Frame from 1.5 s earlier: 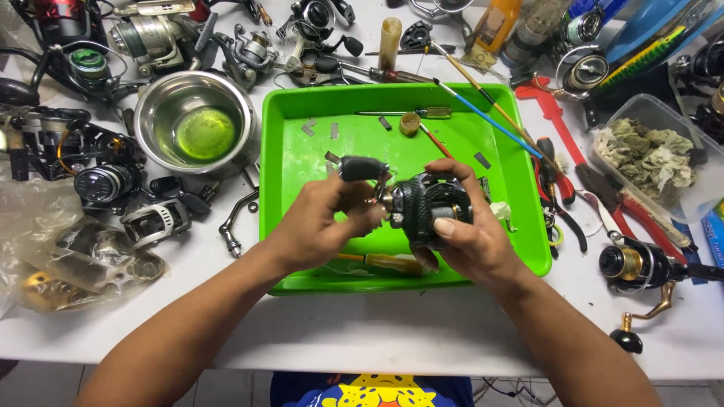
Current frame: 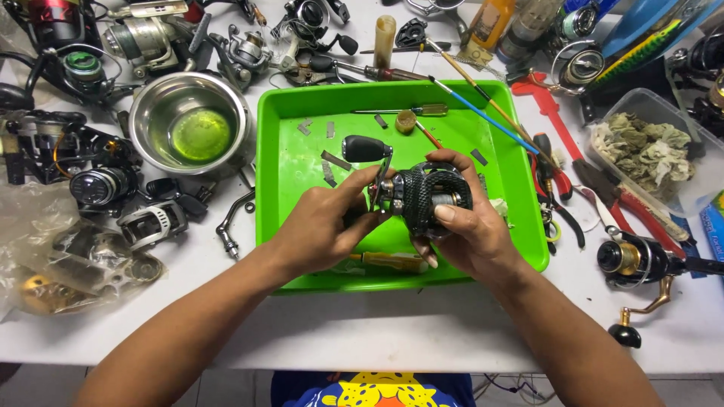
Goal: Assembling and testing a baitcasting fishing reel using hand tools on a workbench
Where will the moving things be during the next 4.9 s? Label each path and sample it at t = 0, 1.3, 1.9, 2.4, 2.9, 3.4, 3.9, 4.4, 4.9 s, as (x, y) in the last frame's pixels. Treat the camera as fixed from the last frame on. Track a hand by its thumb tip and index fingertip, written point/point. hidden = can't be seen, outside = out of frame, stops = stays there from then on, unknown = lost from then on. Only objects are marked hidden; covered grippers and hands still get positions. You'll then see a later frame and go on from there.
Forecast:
black carbon-pattern baitcasting reel: (423, 199) (416, 208) (423, 200) (426, 195) (428, 155) (413, 177) (416, 195) (414, 199) (413, 207)
left hand: (380, 218)/(390, 173) (375, 228)/(378, 186) (380, 217)/(382, 195) (379, 214)/(383, 202) (389, 163)/(379, 163) (384, 201)/(375, 159) (386, 225)/(387, 212) (389, 222)/(389, 231) (385, 242)/(356, 260)
right hand: (442, 214)/(431, 155) (436, 220)/(423, 166) (444, 210)/(434, 156) (447, 204)/(434, 153) (438, 164)/(436, 123) (428, 191)/(419, 133) (431, 220)/(426, 158) (435, 213)/(426, 155) (431, 217)/(419, 166)

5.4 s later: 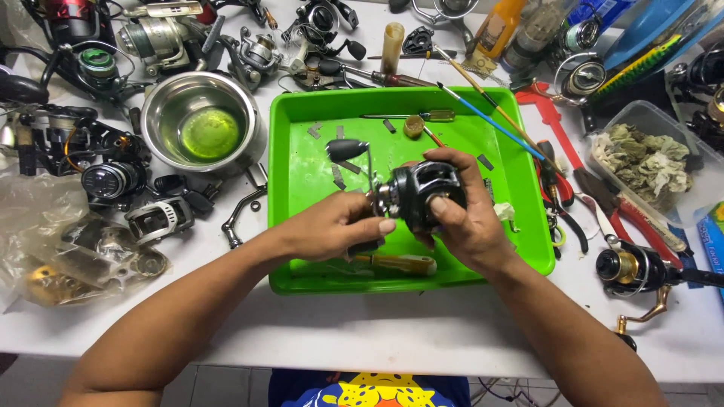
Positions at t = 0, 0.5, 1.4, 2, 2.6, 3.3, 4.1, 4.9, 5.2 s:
left hand: (392, 226)/(384, 241) (396, 244)/(395, 166) (378, 246)/(372, 178) (377, 240)/(376, 185) (361, 201)/(377, 166) (361, 197)/(388, 177) (379, 216)/(387, 179) (384, 227)/(379, 207) (385, 226)/(366, 222)
right hand: (438, 202)/(430, 156) (438, 197)/(433, 154) (423, 204)/(416, 161) (421, 208)/(416, 164) (441, 180)/(419, 149) (441, 193)/(418, 157) (440, 189)/(426, 150) (431, 195)/(414, 161) (432, 194)/(415, 161)

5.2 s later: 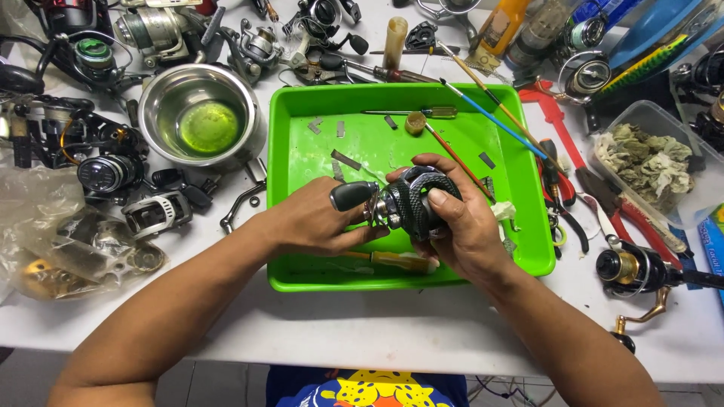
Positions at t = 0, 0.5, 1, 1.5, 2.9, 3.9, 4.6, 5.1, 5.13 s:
black carbon-pattern baitcasting reel: (417, 202) (428, 190) (422, 192) (422, 192) (421, 199) (434, 182) (369, 173) (357, 173) (357, 174)
small piece of pale tape: hidden hidden hidden hidden (434, 204) (456, 190) (387, 179) (376, 181) (375, 180)
left hand: (386, 225)/(367, 220) (389, 214)/(390, 196) (379, 184)/(367, 225) (379, 190)/(369, 233) (376, 193)/(377, 245) (351, 212)/(393, 171) (387, 199)/(393, 166) (374, 199)/(388, 177) (375, 199)/(387, 180)
right hand: (435, 192)/(417, 159) (443, 200)/(446, 150) (433, 198)/(433, 148) (433, 202)/(433, 153) (430, 214)/(432, 159) (464, 203)/(455, 139) (401, 179)/(393, 130) (385, 190)/(387, 175) (384, 191)/(386, 176)

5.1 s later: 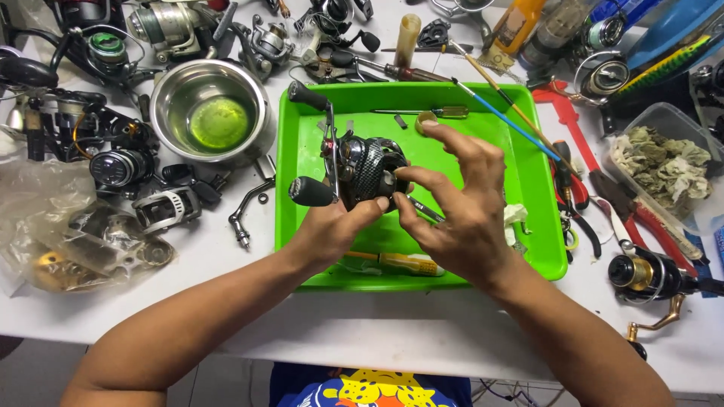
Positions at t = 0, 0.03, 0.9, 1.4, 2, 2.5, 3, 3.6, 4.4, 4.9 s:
black carbon-pattern baitcasting reel: (369, 172) (369, 172) (375, 182) (362, 168) (363, 169) (368, 173) (381, 186) (387, 191) (389, 188) (394, 196)
small piece of pale tape: (388, 180) (387, 179) (432, 161) (460, 150) (450, 162) (442, 171) stops
left hand: (386, 198)/(400, 176) (387, 198)/(399, 179) (392, 207)/(380, 161) (377, 191)/(387, 180) (384, 195)/(385, 167) (382, 202)/(386, 174) (391, 216)/(401, 187) (403, 226)/(412, 213) (398, 219)/(395, 148) (396, 229)/(400, 170)
right hand: (398, 190)/(401, 174) (397, 191)/(399, 176) (399, 198)/(403, 192) (467, 153)/(470, 148) (447, 179)/(456, 171) (453, 163)/(456, 153) (399, 212)/(401, 204) (403, 212)/(410, 206) (409, 211)/(414, 199) (410, 212)/(410, 208)

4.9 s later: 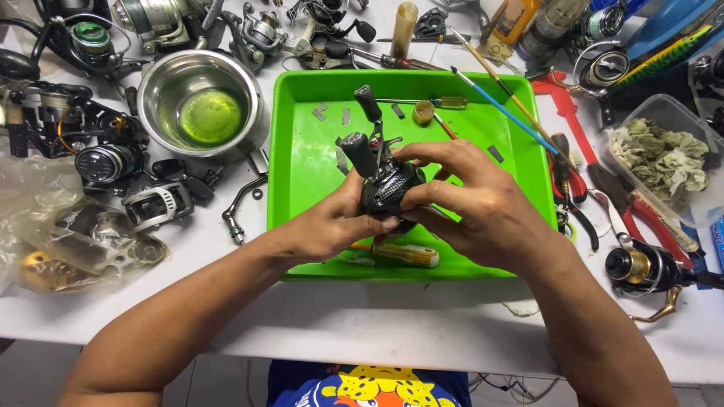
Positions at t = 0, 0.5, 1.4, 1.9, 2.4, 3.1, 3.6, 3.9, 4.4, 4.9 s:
black carbon-pattern baitcasting reel: (390, 190) (387, 187) (386, 193) (379, 187) (372, 191) (378, 212) (365, 191) (359, 169) (363, 166) (364, 165)
left hand: (394, 224)/(397, 164) (399, 221)/(392, 173) (394, 223)/(402, 150) (391, 200)/(383, 152) (391, 215)/(391, 148) (397, 250)/(405, 148) (387, 219)/(382, 123) (377, 182)/(358, 128) (380, 184)/(347, 121) (383, 186)/(359, 135)
right hand: (407, 207)/(407, 203) (408, 207)/(405, 204) (539, 114)/(534, 113) (485, 128)/(479, 126) (470, 152)/(486, 70) (426, 179)/(426, 153) (459, 142)/(462, 144) (449, 163)/(465, 169) (430, 181)/(439, 188) (417, 189)/(428, 197)

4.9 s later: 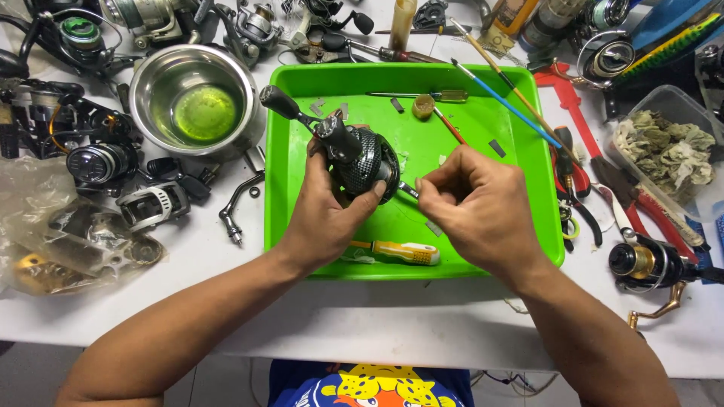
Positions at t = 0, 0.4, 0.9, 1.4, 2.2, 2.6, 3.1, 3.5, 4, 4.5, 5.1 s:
black carbon-pattern baitcasting reel: (362, 163) (364, 166) (362, 165) (364, 165) (366, 168) (366, 168) (370, 174) (377, 181) (375, 188) (364, 201) (382, 227)
left hand: (381, 184)/(357, 132) (384, 186)/(359, 137) (381, 188)/(357, 137) (382, 188)/(358, 136) (382, 187)/(357, 133) (383, 196)/(351, 120) (382, 207)/(356, 120) (383, 212)/(372, 126) (372, 216)/(384, 130) (363, 219)/(401, 150) (395, 258)/(419, 196)
right hand: (417, 186)/(428, 195) (413, 184)/(421, 195) (409, 186)/(416, 191) (409, 185)/(417, 188) (410, 181)/(418, 186) (401, 169)/(406, 177) (407, 181)/(420, 160) (422, 173)/(415, 157) (441, 158)/(437, 162) (723, 64)/(703, 73) (432, 153)/(442, 145)

